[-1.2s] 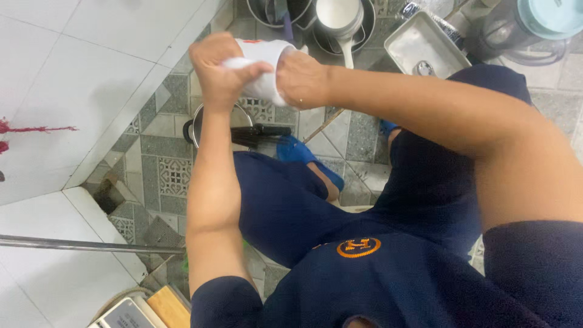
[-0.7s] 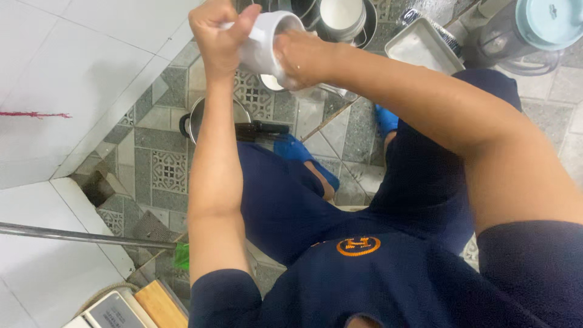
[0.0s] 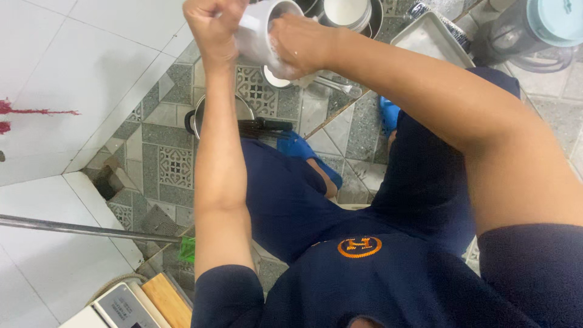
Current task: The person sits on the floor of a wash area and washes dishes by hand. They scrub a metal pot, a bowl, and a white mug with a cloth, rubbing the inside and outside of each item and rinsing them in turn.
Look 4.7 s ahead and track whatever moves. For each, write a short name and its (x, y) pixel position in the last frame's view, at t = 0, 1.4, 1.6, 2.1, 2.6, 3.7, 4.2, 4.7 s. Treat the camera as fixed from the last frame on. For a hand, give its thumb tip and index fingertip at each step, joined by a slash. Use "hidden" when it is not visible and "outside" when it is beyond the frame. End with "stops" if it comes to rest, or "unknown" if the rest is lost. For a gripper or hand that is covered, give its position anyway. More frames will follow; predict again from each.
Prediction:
white mug: (261, 33) (265, 38) (262, 36) (269, 31) (260, 35) (252, 44) (256, 46) outside
white dishcloth: (299, 78) (292, 85) (290, 79) (284, 83) hidden hidden hidden (274, 45)
left hand: outside/(235, 24) (258, 5)/(233, 28) (259, 4)/(237, 26) (262, 4)/(242, 29) (253, 1)/(235, 27) outside/(221, 27) outside/(220, 29) (235, 8)/(233, 37)
right hand: (282, 64)/(287, 55) (280, 70)/(268, 58) (275, 63)/(263, 50) (275, 65)/(249, 38) (273, 62)/(252, 46) (270, 74)/(264, 59) (272, 74)/(252, 55) (265, 18)/outside

